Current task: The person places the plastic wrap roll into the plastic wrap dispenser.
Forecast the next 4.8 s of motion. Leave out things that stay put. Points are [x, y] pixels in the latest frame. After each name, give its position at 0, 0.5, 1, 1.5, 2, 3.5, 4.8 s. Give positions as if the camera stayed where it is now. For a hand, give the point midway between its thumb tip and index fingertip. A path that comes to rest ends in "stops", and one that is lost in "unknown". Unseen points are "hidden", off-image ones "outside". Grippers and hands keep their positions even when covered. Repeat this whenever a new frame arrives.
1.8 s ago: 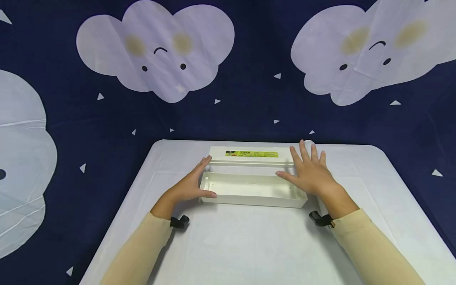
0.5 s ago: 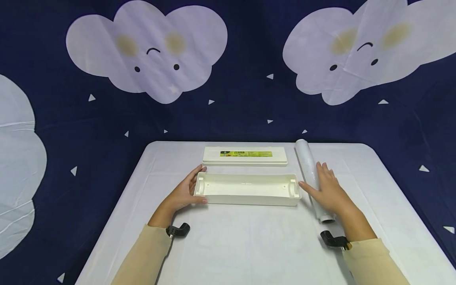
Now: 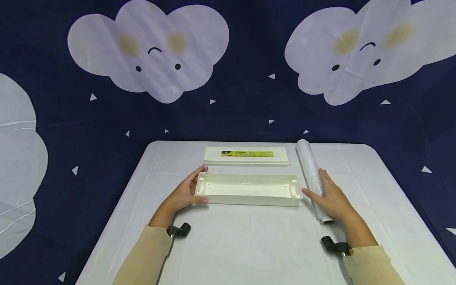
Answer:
roll of clear plastic wrap: [314, 180] [314, 180] [314, 181] [314, 180] [314, 180] [316, 175] [302, 169]
right hand: [314, 179] [314, 179] [314, 180] [316, 181] [318, 181] [319, 175] [307, 172]

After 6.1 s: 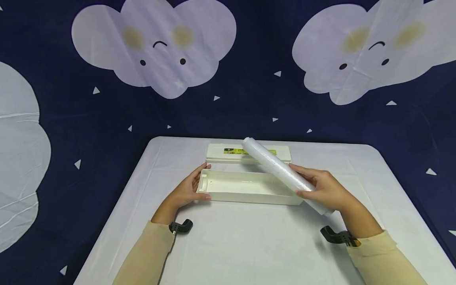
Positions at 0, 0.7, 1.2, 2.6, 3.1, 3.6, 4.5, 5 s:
roll of clear plastic wrap: [286, 175] [271, 184] [264, 187] [255, 187] [253, 185] stops
right hand: [294, 180] [281, 188] [276, 190] [265, 187] [262, 186] stops

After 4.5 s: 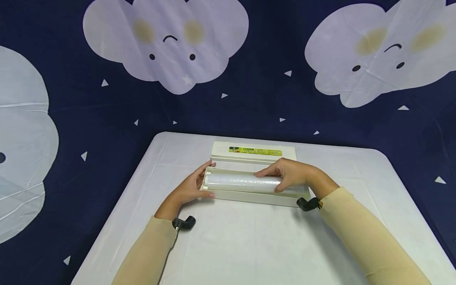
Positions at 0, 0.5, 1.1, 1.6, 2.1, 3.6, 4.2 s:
right hand: [266, 185] [267, 186] [266, 187] [265, 187] [268, 186] [302, 185] [302, 188]

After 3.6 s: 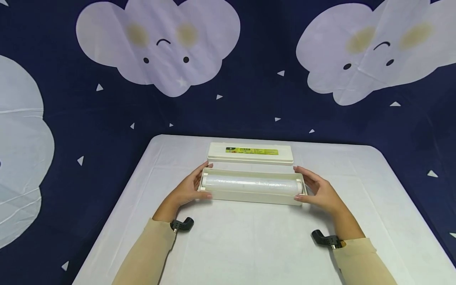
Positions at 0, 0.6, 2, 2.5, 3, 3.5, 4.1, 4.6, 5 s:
left hand: [210, 179] [210, 179] [204, 154] [213, 149] unknown

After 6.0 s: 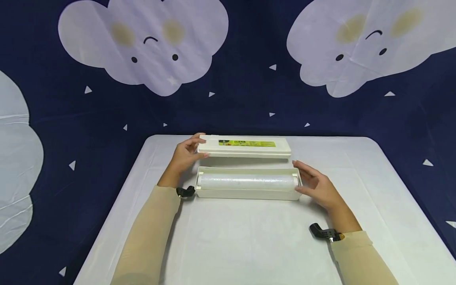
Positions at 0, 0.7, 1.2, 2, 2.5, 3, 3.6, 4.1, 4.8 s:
white dispenser lid with yellow-green label: [245, 145] [248, 147] [249, 147] [248, 150] [249, 156] [247, 161] [246, 164] [246, 167] [247, 171]
left hand: [206, 148] [205, 149] [204, 151] [203, 155] [204, 161] [202, 166] [200, 169] [200, 173] [200, 178]
right hand: [297, 175] [296, 152] [293, 150] [293, 151] [295, 159] [295, 164] [294, 167] [295, 171] [296, 175]

